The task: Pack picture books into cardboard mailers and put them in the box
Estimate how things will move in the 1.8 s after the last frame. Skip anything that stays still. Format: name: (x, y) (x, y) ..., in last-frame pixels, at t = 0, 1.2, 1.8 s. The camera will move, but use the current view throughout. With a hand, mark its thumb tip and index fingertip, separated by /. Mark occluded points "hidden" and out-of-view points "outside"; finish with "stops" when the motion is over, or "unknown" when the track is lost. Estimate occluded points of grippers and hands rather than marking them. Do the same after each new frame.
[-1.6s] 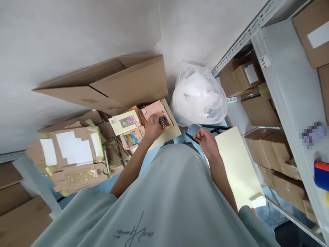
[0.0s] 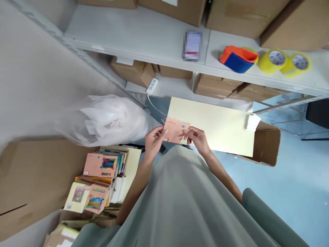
pink picture book: (176, 130) (206, 125) (207, 128)
left hand: (167, 129)/(166, 128) (202, 131)/(197, 130) (209, 143)/(210, 136)
right hand: (183, 130)/(182, 132) (217, 132)/(211, 129) (208, 135)/(204, 131)

